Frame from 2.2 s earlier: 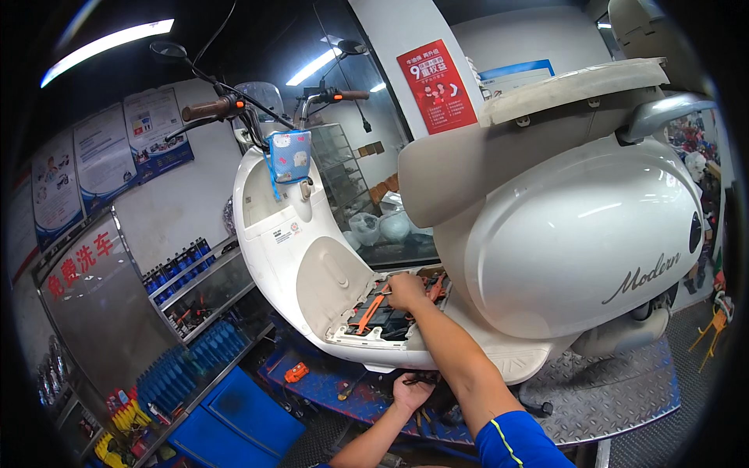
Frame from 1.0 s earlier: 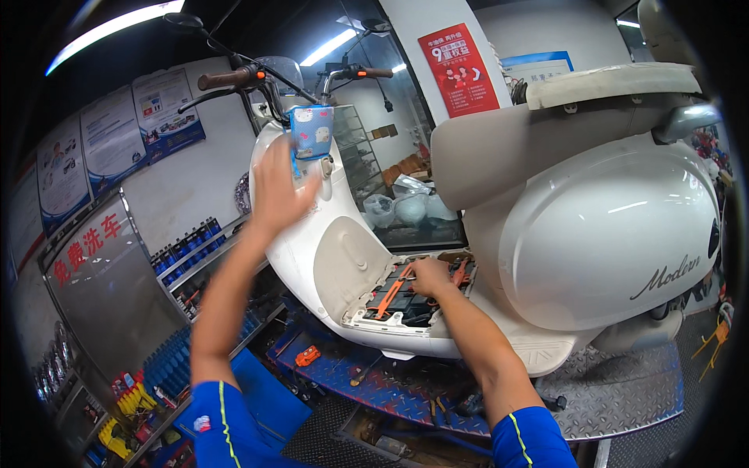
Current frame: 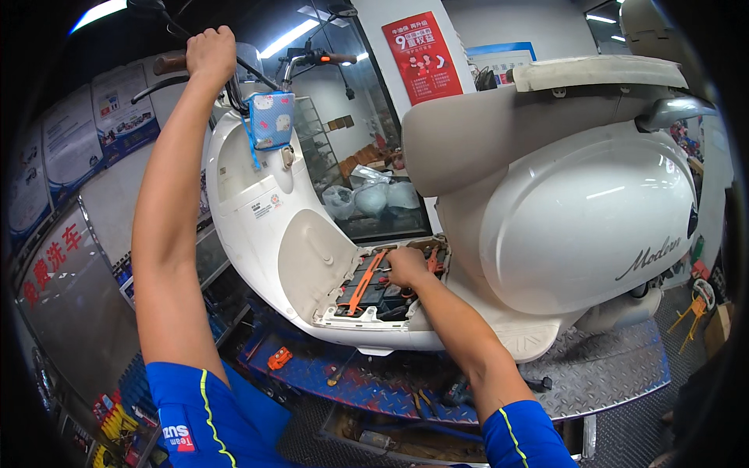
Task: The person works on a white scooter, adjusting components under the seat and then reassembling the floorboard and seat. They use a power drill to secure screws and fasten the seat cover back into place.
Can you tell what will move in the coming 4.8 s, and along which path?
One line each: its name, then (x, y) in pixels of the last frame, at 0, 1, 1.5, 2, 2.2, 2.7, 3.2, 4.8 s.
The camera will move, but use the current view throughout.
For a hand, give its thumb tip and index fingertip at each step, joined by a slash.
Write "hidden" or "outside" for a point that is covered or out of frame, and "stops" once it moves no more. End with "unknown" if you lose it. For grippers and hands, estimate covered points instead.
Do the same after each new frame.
black scooter kickstand: hidden (429, 362) (435, 361) (401, 374) (377, 378) stops
left hand: (223, 49)/(221, 36) (414, 371)/(426, 364) (426, 351)/(434, 343) (412, 383)/(411, 381) (384, 386)/(381, 384) (362, 381)/(355, 370) (373, 376)/(366, 360) (386, 377)/(381, 383)

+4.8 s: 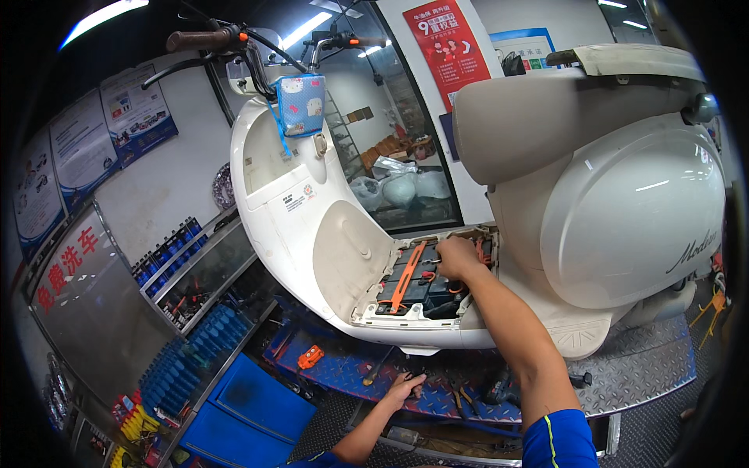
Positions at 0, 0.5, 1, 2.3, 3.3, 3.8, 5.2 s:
small metal wrench: (432, 261) (432, 260) (432, 260) (430, 261) (439, 258) (431, 262) (468, 246)
black scooter kickstand: (417, 378) (417, 377) (417, 377) (485, 383) hidden hidden hidden
left hand: (425, 376)/(419, 382) (426, 375)/(420, 381) (425, 374)/(419, 381) (469, 398)/(479, 387) (446, 438)/(442, 434) outside (316, 349)/(311, 357)
right hand: (445, 264)/(445, 259) (445, 265)/(445, 258) (445, 265)/(445, 259) (444, 263)/(444, 259) (449, 260)/(448, 256) (439, 264)/(439, 259) (475, 247)/(475, 240)

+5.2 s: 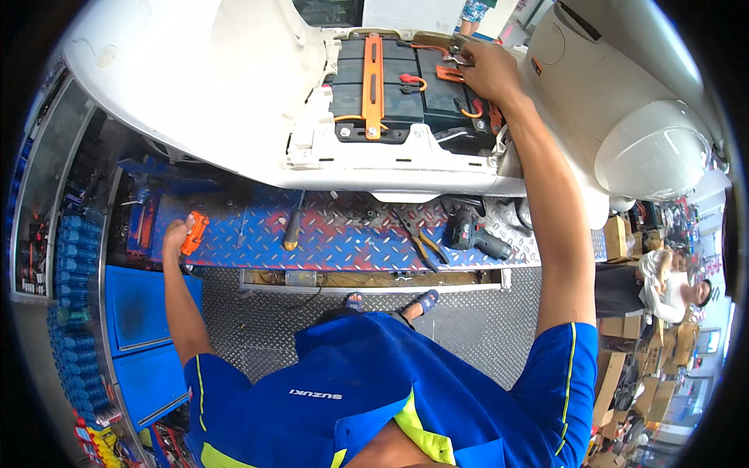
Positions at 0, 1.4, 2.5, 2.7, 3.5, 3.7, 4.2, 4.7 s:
orange lift remote control: (194, 232) (191, 230) (168, 226) (167, 219) (166, 219) (166, 222) stops
small metal wrench: (455, 58) (459, 58) (465, 65) (465, 64) (462, 64) (460, 65) (462, 67) (471, 59)
left hand: (191, 214)/(189, 228) (197, 210)/(192, 220) (205, 213)/(198, 226) (209, 214)/(191, 223) (212, 214)/(197, 223) (211, 215)/(197, 224) (213, 215)/(197, 223) (218, 214)/(207, 223)
right hand: (467, 64)/(465, 55) (465, 72)/(466, 64) (466, 78)/(471, 68) (467, 76)/(472, 66) (464, 73)/(471, 70) (462, 78)/(467, 70) (467, 73)/(471, 68) (468, 56)/(477, 59)

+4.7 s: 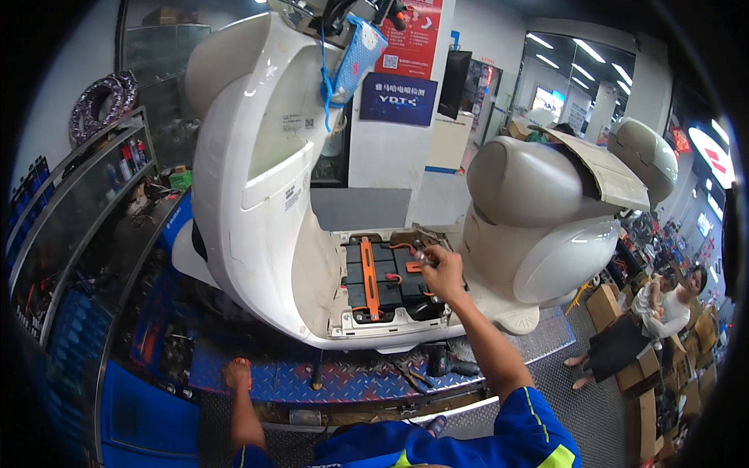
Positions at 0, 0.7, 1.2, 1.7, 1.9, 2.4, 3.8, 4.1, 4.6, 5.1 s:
orange lift remote control: (242, 367) (242, 377) (238, 377) (239, 377) (243, 377) (244, 378) outside (105, 462) (110, 418) (108, 414)
small metal wrench: (421, 256) (452, 417) (461, 424) (469, 431) (476, 436) (480, 443) hidden hidden hidden outside
left hand: (245, 361)/(234, 367) (243, 360)/(238, 370) (238, 358)/(233, 368) (238, 360)/(235, 371) (243, 359)/(242, 372) (241, 361)/(233, 371) (134, 460)/(125, 465) unknown
right hand: (419, 256)/(425, 255) (449, 419)/(456, 420) (466, 455)/(467, 461) (462, 433)/(463, 439) (468, 438)/(469, 444) (474, 443)/(477, 447) outside outside outside outside

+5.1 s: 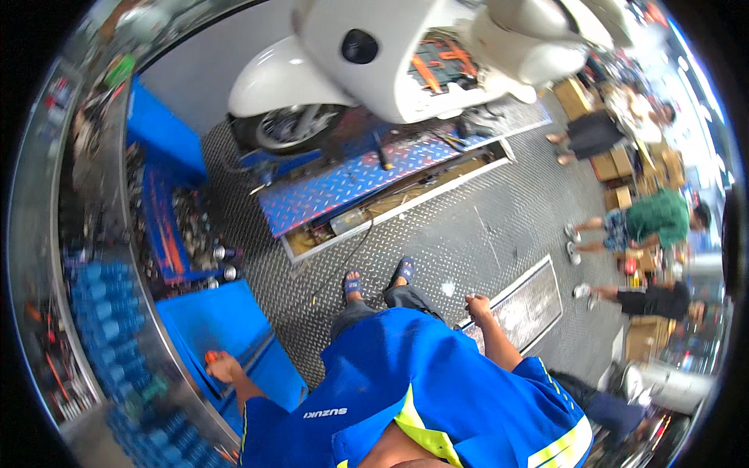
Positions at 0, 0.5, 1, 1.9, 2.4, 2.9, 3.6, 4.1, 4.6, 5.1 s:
orange lift remote control: (213, 359) (207, 359) hidden hidden hidden hidden hidden (244, 340) stops
small metal wrench: (469, 300) (460, 306) (455, 328) (337, 404) (345, 443) hidden hidden hidden hidden hidden
left hand: (211, 357)/(213, 361) (221, 338)/(214, 347) (348, 260)/(336, 255) (437, 240)/(428, 238) (416, 309)/(411, 298) (406, 310)/(397, 306) (345, 275)/(341, 278) (364, 267)/(356, 268) (402, 258)/(394, 268) (462, 162)/(450, 160)
right hand: (465, 298)/(466, 302) (457, 306)/(457, 311) (450, 325)/(447, 333) (343, 400)/(342, 397) (348, 439)/(347, 438) (361, 443)/(357, 437) (427, 382)/(423, 384) (463, 274)/(465, 267) (506, 241)/(506, 242) (512, 196)/(512, 199)

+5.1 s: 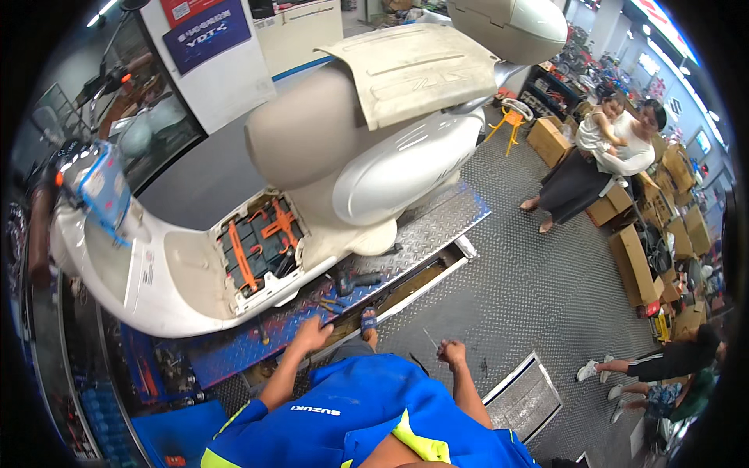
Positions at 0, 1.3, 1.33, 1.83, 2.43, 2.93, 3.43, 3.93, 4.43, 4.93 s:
beige floorboard cover panel: (415, 70) (408, 74) (408, 73) (348, 42) (191, 174) (223, 219) (240, 228) (253, 240) (260, 247) (260, 245)
left hand: (331, 329)/(321, 326) (367, 115)/(367, 97) (367, 115)/(366, 97) (254, 159)/(256, 129) (184, 273)/(182, 249) (223, 301)/(221, 287) (234, 301)/(233, 289) (237, 305)/(238, 313) (243, 310)/(254, 321) (243, 308)/(255, 318)
right hand: (442, 340)/(442, 343) (471, 148)/(459, 146) (470, 148)/(458, 146) (463, 134)/(436, 131) (270, 119)/(228, 89) (204, 198)/(217, 182) (255, 213)/(254, 204) (285, 224)/(285, 216) (299, 234)/(305, 230) (300, 243)/(319, 241)

